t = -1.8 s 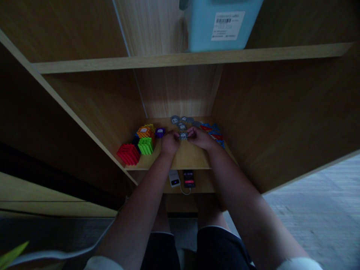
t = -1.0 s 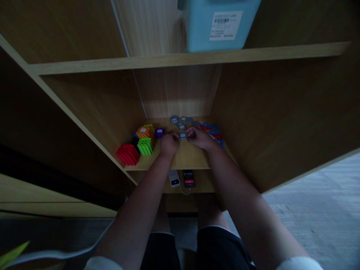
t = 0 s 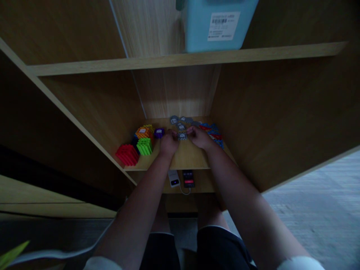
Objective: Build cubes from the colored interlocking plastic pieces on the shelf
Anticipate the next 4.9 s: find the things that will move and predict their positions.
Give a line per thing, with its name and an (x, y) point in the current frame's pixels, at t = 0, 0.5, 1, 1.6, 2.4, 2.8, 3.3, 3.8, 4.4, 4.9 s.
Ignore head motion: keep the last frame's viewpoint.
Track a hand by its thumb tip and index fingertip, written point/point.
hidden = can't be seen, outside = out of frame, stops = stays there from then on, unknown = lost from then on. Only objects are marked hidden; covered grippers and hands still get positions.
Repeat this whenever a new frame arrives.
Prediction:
gray interlocking piece with white label: (182, 127) (182, 127) (182, 127) (190, 130) (192, 129) (183, 129) (180, 129) (181, 131) (182, 134) (182, 134)
right hand: (189, 136)/(187, 133) (190, 136)/(187, 132) (188, 133)/(183, 124) (192, 133)/(189, 130) (192, 132)/(192, 131) (185, 130)/(187, 129) (182, 134)/(184, 133) (182, 135)/(185, 132) (183, 138)/(186, 133) (184, 138)/(185, 133)

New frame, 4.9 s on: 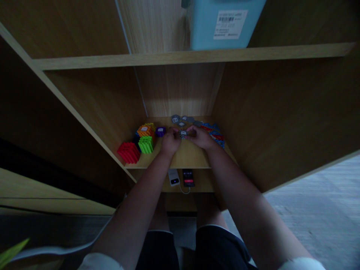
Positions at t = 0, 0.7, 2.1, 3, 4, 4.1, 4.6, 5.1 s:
plain gray interlocking piece: (197, 123) (197, 123) (197, 123) (196, 125) (195, 126) (191, 126) (186, 128) (184, 128)
right hand: (185, 137)/(187, 132) (186, 137)/(187, 133) (191, 129)/(190, 133) (192, 130)/(194, 124) (192, 127)/(192, 123) (190, 128)/(190, 123) (185, 129)/(187, 122) (188, 130)/(187, 130)

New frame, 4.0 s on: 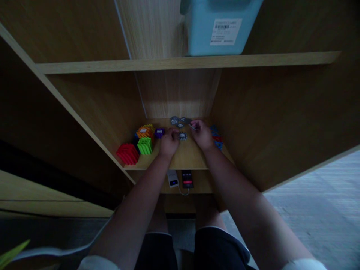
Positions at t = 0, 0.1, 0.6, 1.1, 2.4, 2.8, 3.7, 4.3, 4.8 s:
plain gray interlocking piece: (194, 127) (190, 128) (185, 130) (183, 130) (185, 133) stops
left hand: (175, 133)/(179, 132) (178, 133)/(181, 133) (180, 132)/(181, 128) (180, 132)/(178, 127) (182, 134)/(183, 131) (182, 134)/(182, 130) (183, 134)/(182, 131) (180, 134)/(181, 131) (179, 133)/(182, 129)
right hand: (191, 128)/(191, 125) (189, 130)/(189, 125) (184, 131)/(186, 124) (187, 132)/(186, 132) (185, 134)/(187, 133) (185, 134)/(187, 134) (184, 134)/(186, 133) (182, 133)/(186, 131) (187, 124)/(187, 128)

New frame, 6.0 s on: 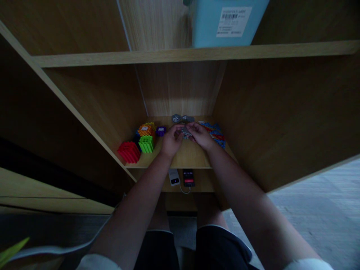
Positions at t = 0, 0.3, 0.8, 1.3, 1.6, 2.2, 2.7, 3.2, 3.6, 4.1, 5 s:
left hand: (182, 133)/(184, 128) (183, 133)/(184, 127) (186, 131)/(184, 134) (186, 133)/(186, 128) (187, 133)/(188, 131) (180, 129)/(181, 126) (174, 130)/(177, 127) (174, 133)/(177, 131) stops
right hand: (186, 125)/(187, 128) (185, 126)/(186, 128) (187, 126)/(188, 127) (186, 128)/(187, 128) (186, 127)/(187, 130) (187, 128)/(188, 127) (183, 133)/(189, 130) (185, 136)/(190, 132) stops

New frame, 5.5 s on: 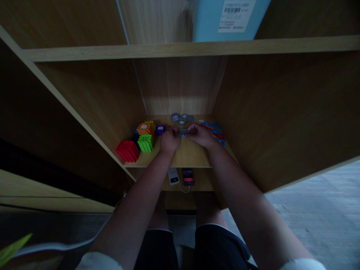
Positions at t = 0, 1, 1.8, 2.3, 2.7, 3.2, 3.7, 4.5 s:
gray interlocking piece with white label: (182, 122) (182, 122) (182, 122) (182, 122) (188, 126) (190, 127) (189, 119) (180, 125)
left hand: (175, 132)/(177, 130) (174, 132)/(177, 130) (174, 132)/(177, 130) (174, 132)/(176, 131) (174, 132)/(176, 131) (174, 132)/(176, 130) (174, 132)/(176, 130) (176, 125)/(172, 121)
right hand: (185, 136)/(188, 131) (192, 127)/(191, 133) (194, 125)/(191, 123) (189, 130)/(184, 123) (191, 129)/(189, 127) (190, 128)/(191, 128) (191, 121)/(195, 122) (182, 130)/(184, 128)

